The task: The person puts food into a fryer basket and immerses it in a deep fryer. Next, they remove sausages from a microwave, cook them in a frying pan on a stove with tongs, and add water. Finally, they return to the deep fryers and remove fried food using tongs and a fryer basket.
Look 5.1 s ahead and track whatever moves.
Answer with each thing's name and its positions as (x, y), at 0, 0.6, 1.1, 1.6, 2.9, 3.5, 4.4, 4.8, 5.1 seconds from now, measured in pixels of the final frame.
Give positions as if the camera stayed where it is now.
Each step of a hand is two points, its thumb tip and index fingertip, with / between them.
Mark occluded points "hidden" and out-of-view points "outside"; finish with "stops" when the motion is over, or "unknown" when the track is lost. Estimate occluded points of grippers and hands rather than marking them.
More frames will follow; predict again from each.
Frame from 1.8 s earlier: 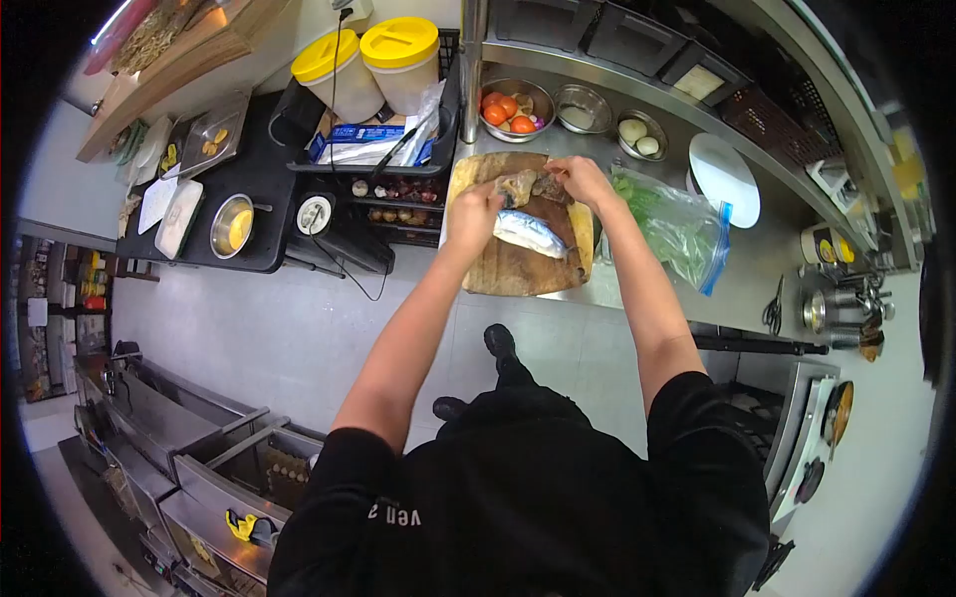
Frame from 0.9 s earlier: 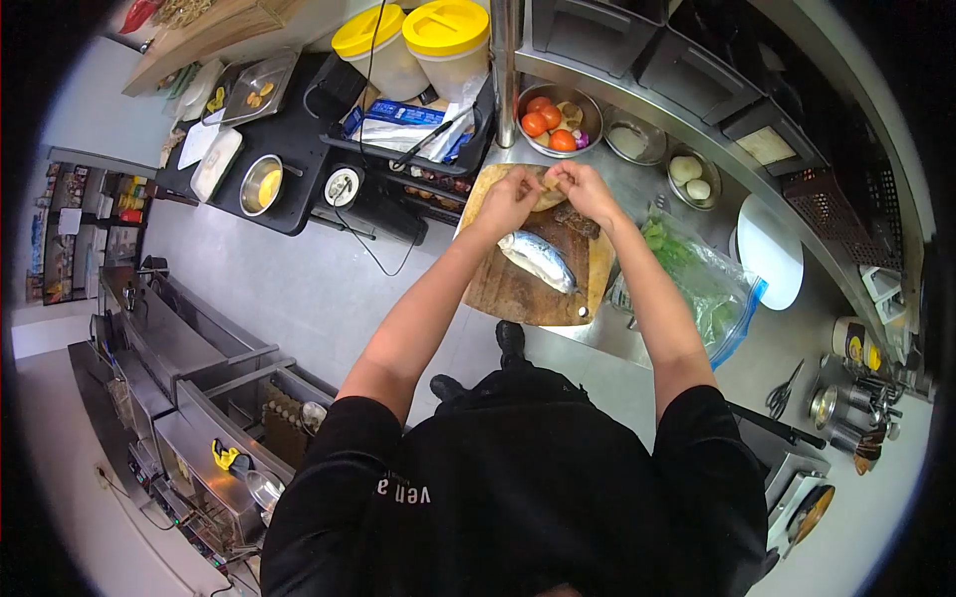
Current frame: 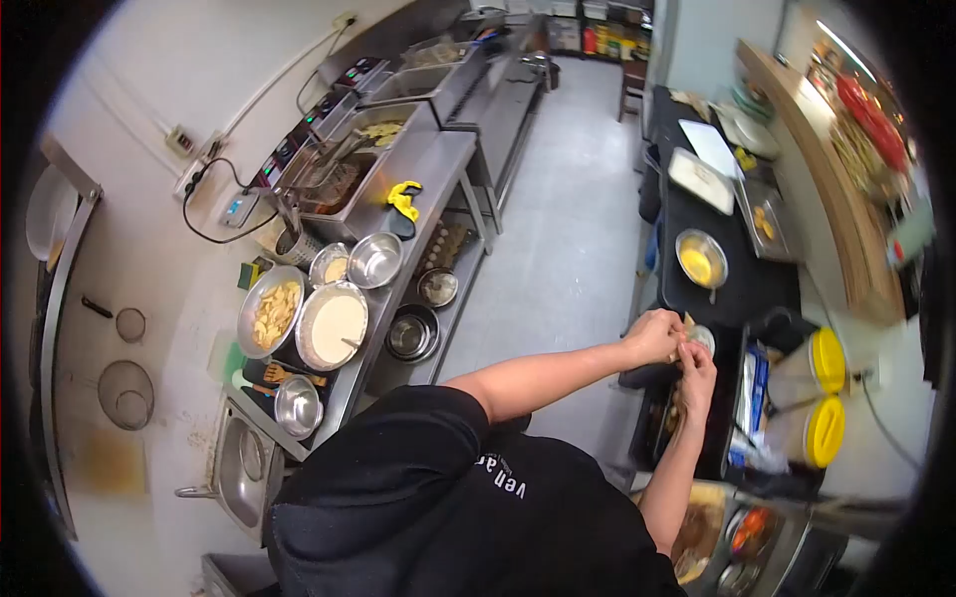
small clear plastic bag of meat: (686, 331) (497, 163) (438, 135) (432, 145) (439, 142) (437, 136) (449, 107) (509, 95) (582, 88)
wire fryer basket with black handle: (436, 54) (436, 54) (436, 54) (436, 54) (436, 54) (436, 54) (455, 29) (631, 78) (696, 112)
left hand: (682, 335)/(676, 332) (496, 151)/(495, 158) (435, 137)/(436, 141) (433, 142)/(432, 148) (438, 141)/(436, 146) (434, 135)/(436, 141) (443, 107)/(443, 109) (504, 89)/(501, 93) (580, 80)/(577, 82)
right hand: (680, 347)/(679, 352) (496, 152)/(502, 155) (442, 132)/(442, 134) (437, 143)/(438, 142) (437, 21)/(437, 20) (365, 68)/(362, 67) (480, 20)/(485, 14) (633, 81)/(645, 84) (709, 122)/(719, 127)

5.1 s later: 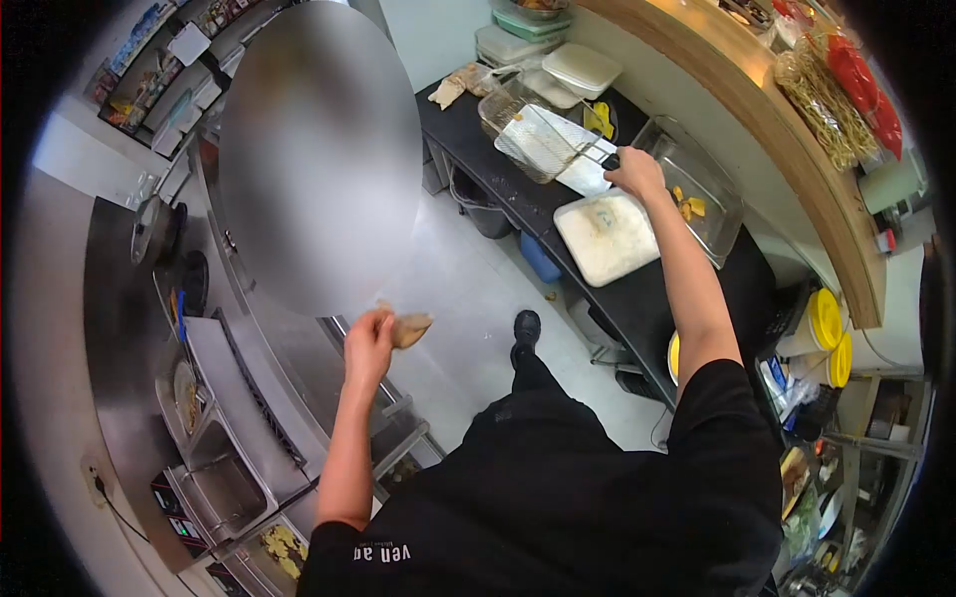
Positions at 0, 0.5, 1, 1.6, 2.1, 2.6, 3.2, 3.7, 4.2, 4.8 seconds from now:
small clear plastic bag of meat: (408, 327) (487, 146) (477, 137) (466, 117) (454, 102) (458, 116) (461, 107) (453, 112) (453, 115) (468, 113)
wire fryer basket with black handle: (530, 131) (555, 128) stops
left hand: (390, 319)/(385, 319) (475, 134)/(477, 146) (468, 124)/(474, 131) (456, 106)/(459, 118) (449, 108)/(450, 109) (444, 111)/(442, 110) (456, 108)/(456, 105) (447, 116)/(447, 115) (450, 120)/(451, 121) (453, 109)/(463, 98)
right hand: (610, 177)/(622, 166) (558, 134)/(560, 129) (473, 129)/(477, 131) (481, 110)/(483, 106) (455, 110)/(451, 104) (469, 124)/(470, 126) (468, 108)/(467, 109) (461, 114)/(465, 113) (458, 113)/(459, 114) (539, 92)/(544, 89)

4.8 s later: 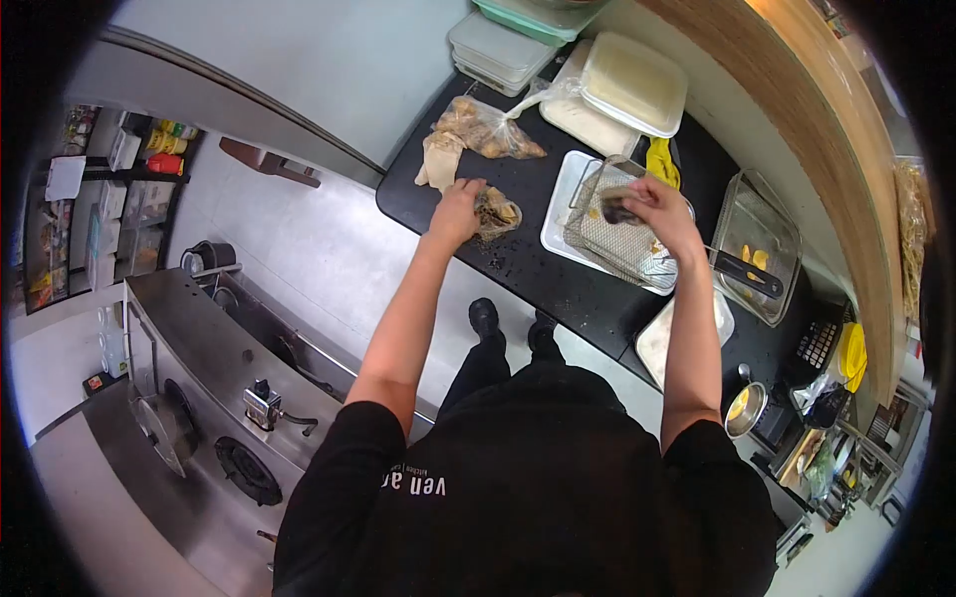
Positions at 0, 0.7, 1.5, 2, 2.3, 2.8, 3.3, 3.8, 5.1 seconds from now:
short dark chunk of meat: (617, 209) (626, 243) stops
left hand: (471, 209)/(478, 183) (485, 192)/(492, 185) (479, 185)/(480, 178) (493, 230)/(495, 208) (496, 235)/(502, 211) (503, 237)/(507, 217) (509, 244)/(502, 224) (511, 251)/(509, 232) (508, 256)/(507, 244)
right hand: (625, 205)/(626, 189) (500, 216)/(502, 200) (502, 219)/(497, 198) (508, 205)/(506, 196) (517, 211)/(506, 205) (513, 214)/(509, 207) (517, 220)/(508, 218) (517, 221)/(509, 214) (522, 221)/(516, 215)

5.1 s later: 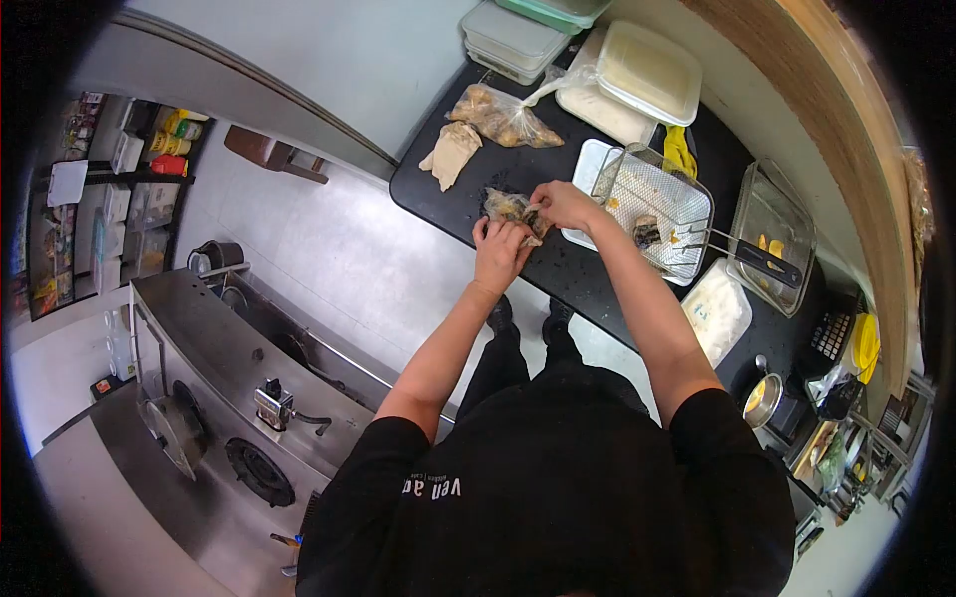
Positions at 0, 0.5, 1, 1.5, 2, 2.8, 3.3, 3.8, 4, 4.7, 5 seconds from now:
small clear plastic bag of meat: (512, 213) (512, 215) (532, 217) (511, 217) stops
long brown rib piece of meat: (538, 219) (548, 200) (649, 196) (639, 188) (635, 190) (635, 197) (634, 194) (639, 199) (639, 199) (634, 193) (633, 193)
left hand: (529, 247)/(528, 233) (518, 226)/(505, 214) (561, 217)/(545, 195) (633, 228)/(633, 205) (628, 196)/(620, 193) (628, 191)/(624, 192) (631, 193)/(627, 192) (634, 187)/(625, 185) (632, 191)/(626, 189) stops
right hand: (542, 210)/(536, 204) (564, 195)/(559, 185) (667, 196)/(659, 183) (693, 202)/(692, 189) (648, 193)/(644, 184) (641, 204)/(638, 198) (644, 200)/(641, 194) (651, 198)/(647, 191) (655, 206)/(651, 194) (645, 198)/(642, 195) (645, 206)/(642, 196)

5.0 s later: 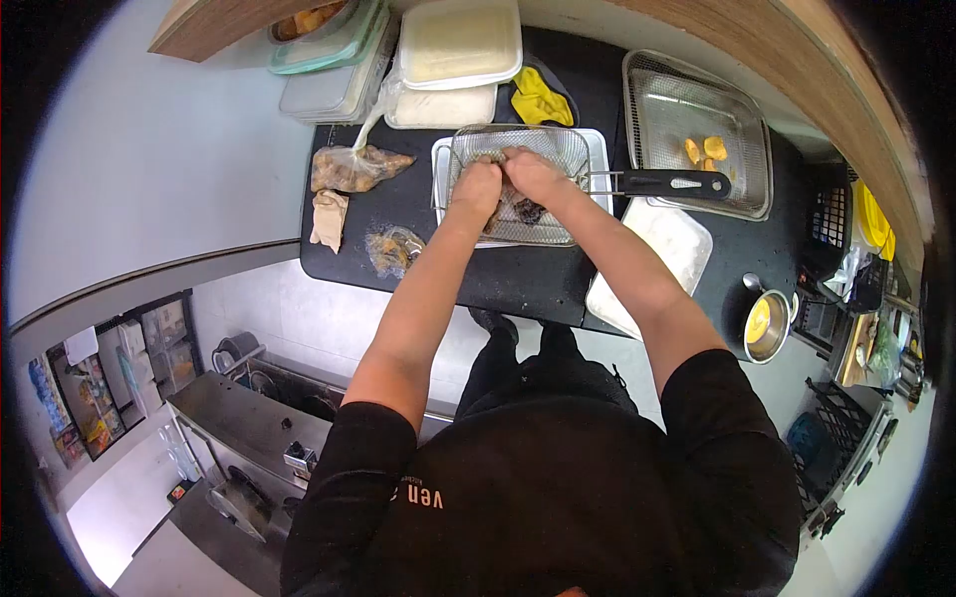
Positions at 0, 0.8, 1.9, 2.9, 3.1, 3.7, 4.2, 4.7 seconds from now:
small clear plastic bag of meat: (394, 251) (399, 250) (374, 333) hidden hidden hidden hidden hidden
wire fryer basket with black handle: (518, 184) (518, 184) (294, 352) outside outside outside stops
long brown rib piece of meat: (500, 170) (481, 181) hidden hidden hidden hidden hidden hidden
left hand: (485, 178)/(488, 172) (379, 247)/(354, 228) (358, 352)/(359, 335) (525, 516)/(527, 519) (565, 525)/(570, 522) (621, 578)/(627, 585) (632, 586)/(632, 574) (625, 581)/(613, 578)
right hand: (516, 178)/(510, 169) (594, 172)/(611, 139) (319, 331)/(276, 274) outside outside outside outside outside

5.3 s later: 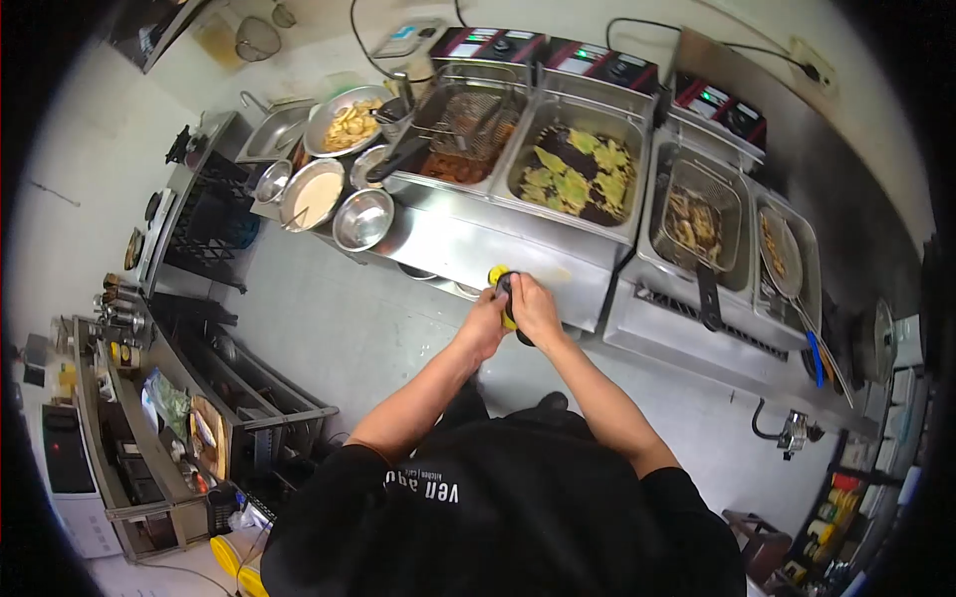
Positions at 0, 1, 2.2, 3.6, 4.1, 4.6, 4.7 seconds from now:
yellow and grey cloth: (508, 300) (445, 226) stops
metal tongs: (485, 121) hidden (601, 193) (588, 187) (577, 172) (581, 178) (575, 172)
left hand: (499, 286)/(512, 285) (380, 228)/(385, 219) (405, 182)/(406, 172) (459, 52)/(461, 34) (313, 117)/(316, 104) (308, 122)/(310, 113) (309, 122)/(310, 113)
right hand: (507, 279)/(512, 277) (601, 130)/(609, 117) (613, 225)/(622, 221) (622, 219)/(621, 203) (614, 198)/(612, 184) (608, 214)/(610, 197) (605, 207)/(608, 194)

